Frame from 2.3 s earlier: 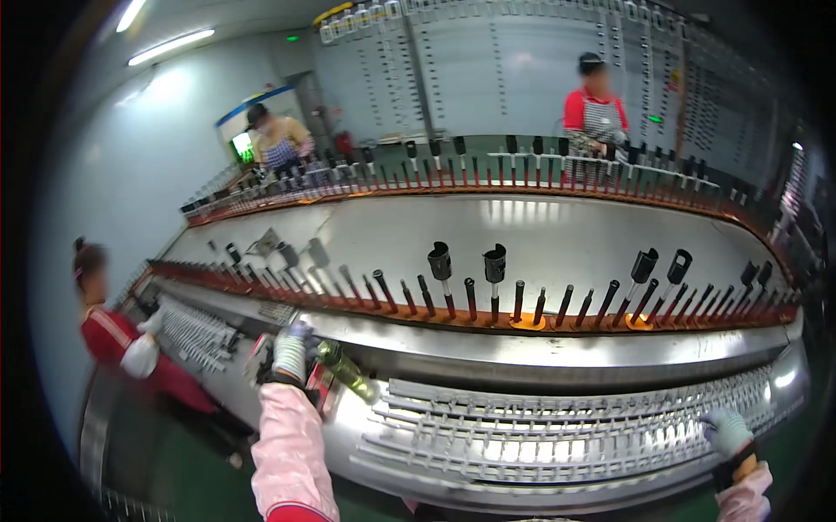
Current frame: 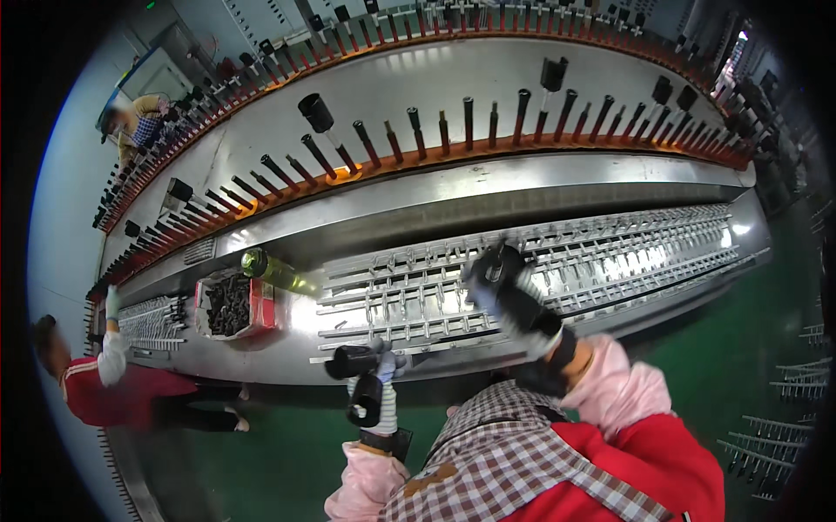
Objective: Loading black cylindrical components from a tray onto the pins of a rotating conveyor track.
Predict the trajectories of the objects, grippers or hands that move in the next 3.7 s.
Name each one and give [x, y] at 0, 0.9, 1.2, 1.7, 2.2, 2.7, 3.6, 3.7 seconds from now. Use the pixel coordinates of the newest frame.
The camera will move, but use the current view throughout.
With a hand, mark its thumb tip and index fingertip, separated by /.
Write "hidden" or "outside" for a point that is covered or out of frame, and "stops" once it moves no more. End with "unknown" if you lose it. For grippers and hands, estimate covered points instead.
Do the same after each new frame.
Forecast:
black cylindrical component: [350, 361] [395, 314] [387, 309] [379, 323] [377, 331] [455, 334] stops
black cylindrical component: [496, 268] [469, 310] stops
black cylindrical component: [522, 311] [539, 304] [545, 292] [547, 299] stops
black cylindrical component: [366, 399] [404, 345] [394, 345] [376, 365] [368, 380] [416, 445] [546, 274] [548, 275]
black cylindrical component: hidden [703, 43] [703, 43] [703, 43] [703, 43] [727, 64] [680, 270] [680, 270]
black cylindrical component: hidden [670, 22] [670, 22] [670, 22] [684, 50] [775, 98] [687, 245] [687, 247]
left hand: [390, 352]/[380, 339] [392, 305]/[403, 299] [379, 307]/[390, 306] [389, 342]/[380, 327] [388, 353]/[375, 351] [447, 390]/[434, 385] [573, 291]/[560, 283] [571, 297]/[559, 287]
right hand: [486, 267]/[477, 262] [507, 305]/[511, 289] [501, 293]/[500, 282] [521, 119]/[529, 99] [591, 85]/[590, 79] [644, 79]/[632, 82] [634, 269]/[632, 265] [635, 270]/[633, 265]

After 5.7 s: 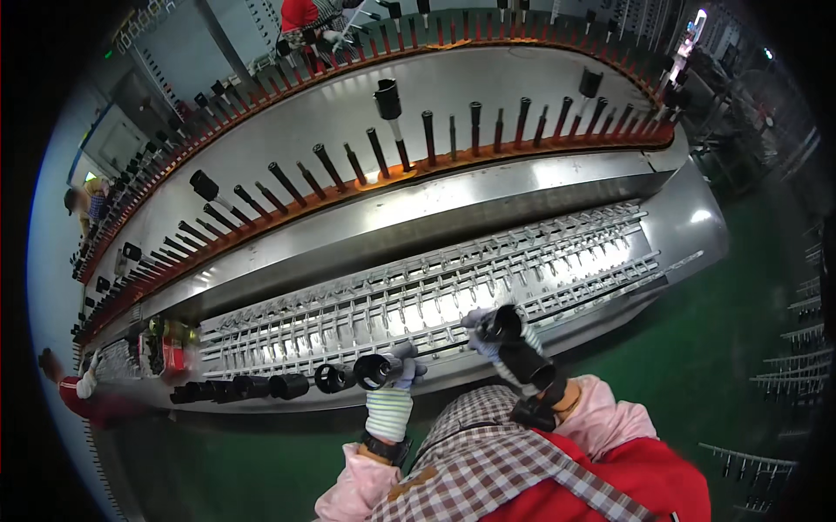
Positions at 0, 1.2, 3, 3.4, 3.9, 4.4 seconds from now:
long white pegged rack: [418, 365] [454, 335] [444, 346] [455, 336] [432, 345] [425, 366]
black cylindrical component: [375, 371] [421, 351] stops
black cylindrical component: [503, 324] [470, 329] stops
black cylindrical component: [529, 368] [531, 309] stops
black cylindrical component: hidden [652, 78] [580, 288] [592, 286] stops
black cylindrical component: hidden [618, 74] [578, 325] [597, 258] [374, 372] [374, 372]
black cylindrical component: hidden hidden hidden hidden [665, 82] [602, 69]
left hand: [413, 362]/[410, 350] [464, 320]/[457, 321] [454, 327]/[450, 334] [462, 321]/[458, 325] [445, 326]/[440, 327] [448, 361]/[440, 361]
right hand: [479, 328]/[470, 324] [566, 211]/[556, 194] [554, 311]/[549, 302] [577, 279]/[574, 273] [648, 180]/[643, 169] [610, 85]/[607, 77]

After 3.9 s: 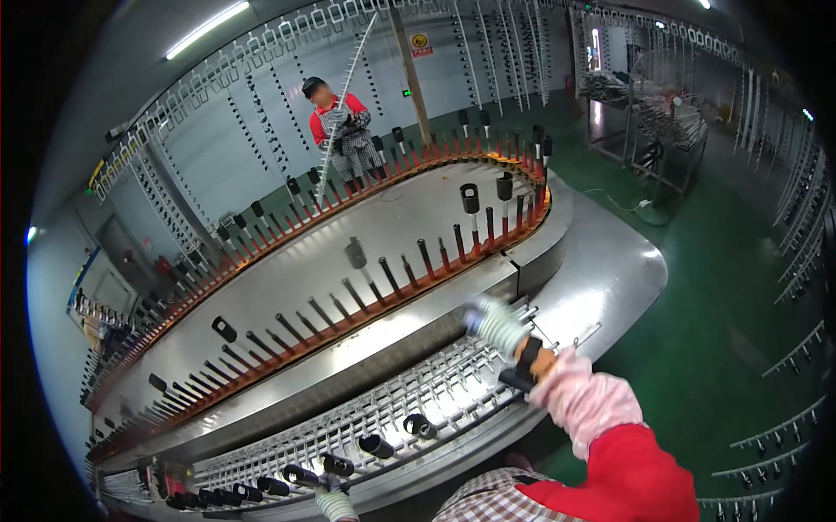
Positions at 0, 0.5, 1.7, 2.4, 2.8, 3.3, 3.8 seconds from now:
long white pegged rack: [321, 485] [310, 500] outside hidden hidden outside [251, 506]
black cylindrical component: [504, 187] [504, 187] outside [413, 494] stops
black cylindrical component: [469, 197] [417, 215] outside outside outside [458, 458] [458, 458]
black cylindrical component: hidden hidden hidden hidden [413, 100] [413, 100] [455, 232]
left hand: [332, 472]/[329, 472] [329, 498]/[326, 497] outside unknown
right hand: [473, 317]/[469, 305] [425, 230]/[425, 220] outside unknown

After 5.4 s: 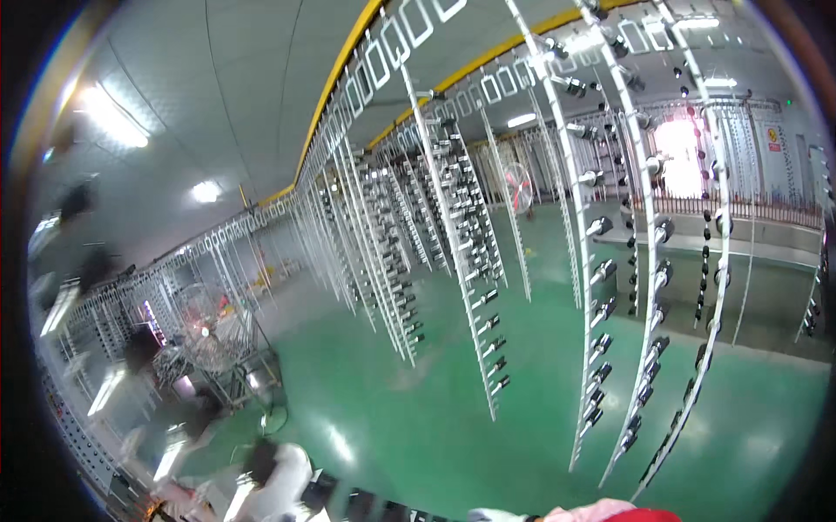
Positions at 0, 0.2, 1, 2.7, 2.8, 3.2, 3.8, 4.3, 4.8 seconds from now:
long white pegged rack: hidden [309, 372] [468, 266] hidden hidden hidden hidden hidden hidden
black cylindrical component: hidden [306, 134] [484, 52] hidden hidden hidden hidden hidden hidden
black cylindrical component: hidden [321, 187] [486, 81] hidden hidden hidden hidden hidden hidden
black cylindrical component: hidden [338, 241] [493, 117] hidden hidden hidden hidden hidden hidden
black cylindrical component: hidden [359, 305] [498, 160] hidden hidden hidden hidden hidden hidden
black cylindrical component: hidden [381, 362] [500, 205] hidden hidden hidden hidden hidden hidden
black cylindrical component: hidden [407, 408] [514, 251] hidden hidden hidden hidden hidden hidden
black cylindrical component: hidden [429, 449] [525, 299] hidden hidden hidden hidden hidden hidden
black cylindrical component: hidden [445, 477] [533, 339] hidden hidden hidden hidden hidden hidden
left hand: outside [392, 476]/[389, 468] [487, 303]/[478, 302] unknown
right hand: outside/[467, 518] [494, 520]/[484, 509] [571, 497]/[555, 488] unknown

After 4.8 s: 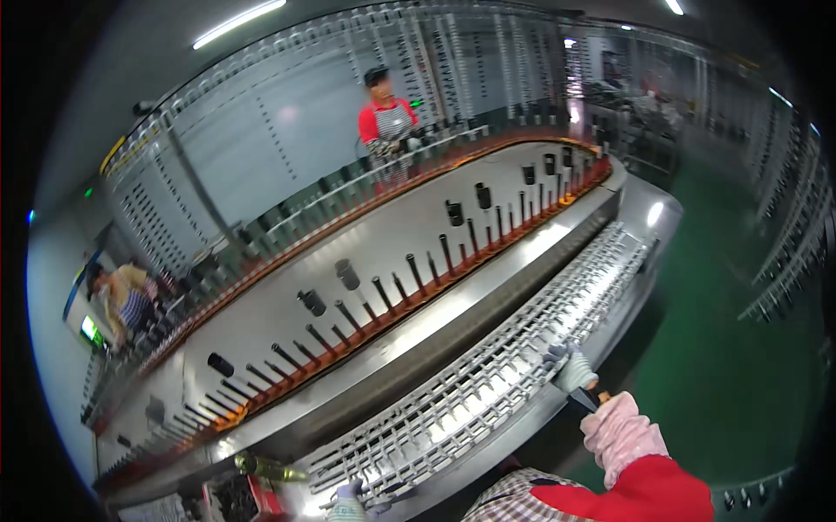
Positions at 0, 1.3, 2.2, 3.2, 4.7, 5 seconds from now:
black cylindrical component: hidden [238, 321] [359, 491] [401, 439] stops
black cylindrical component: hidden [458, 218] [441, 446] [445, 413] stops
black cylindrical component: hidden [460, 221] [451, 468] [471, 379] [467, 403] [467, 403]
black cylindrical component: hidden hidden hidden hidden [372, 334] [476, 436]
black cylindrical component: hidden hidden hidden hidden [528, 233] [540, 371]
black cylindrical component: hidden hidden hidden hidden [551, 240] [566, 380]
left hand: [387, 501]/[367, 483] [247, 342]/[250, 343] [390, 480]/[387, 474] [359, 463]/[357, 457] [417, 318]/[412, 321] [497, 412]/[490, 408]
right hand: [576, 340]/[563, 347] [449, 239]/[453, 238] [444, 448]/[437, 453] [467, 413]/[460, 402] [512, 255]/[503, 255] [526, 377]/[513, 384]

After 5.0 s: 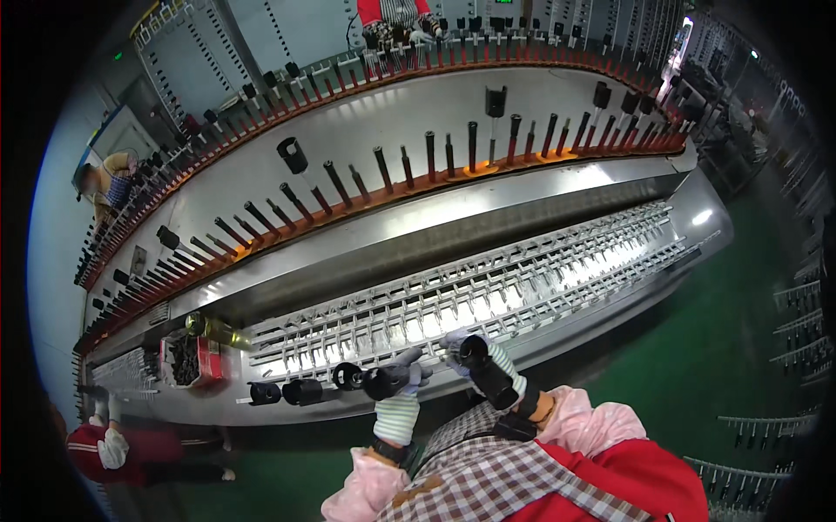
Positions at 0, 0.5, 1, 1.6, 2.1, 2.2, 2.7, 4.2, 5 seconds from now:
long white pegged rack: [483, 346] [483, 346] [489, 331] [651, 253] stops
black cylindrical component: [384, 381] [403, 352] [405, 329] hidden hidden hidden hidden [492, 228] hidden
black cylindrical component: [473, 350] [466, 322] [477, 321] [477, 321] [477, 321] [477, 321] [477, 321] [477, 321] hidden
black cylindrical component: [495, 384] [485, 364] [526, 292] [545, 304] [545, 304] [545, 304] [545, 304] [545, 304] hidden
black cylindrical component: hidden hidden hidden [477, 85] [387, 104] [391, 95] [571, 65] hidden hidden
black cylindrical component: hidden hidden hidden [672, 60] [672, 60] [672, 60] [671, 93] [602, 216] hidden
black cylindrical component: hidden hidden hidden [552, 84] [626, 120] [639, 136] [663, 136] [577, 237] hidden
left hand: [417, 363]/[415, 351] [413, 348]/[414, 345] [429, 346]/[423, 340] [473, 144]/[466, 143] [395, 119]/[391, 123] [401, 105]/[396, 110] [540, 99]/[517, 105] [589, 219]/[580, 221] [465, 124]/[458, 127]
right hand: [469, 335]/[451, 336] [467, 334]/[464, 331] [505, 312]/[506, 308] [562, 135]/[562, 125] [606, 108]/[606, 107] [623, 121]/[623, 118] [640, 117]/[628, 113] [592, 248]/[583, 241] [631, 110]/[631, 107]

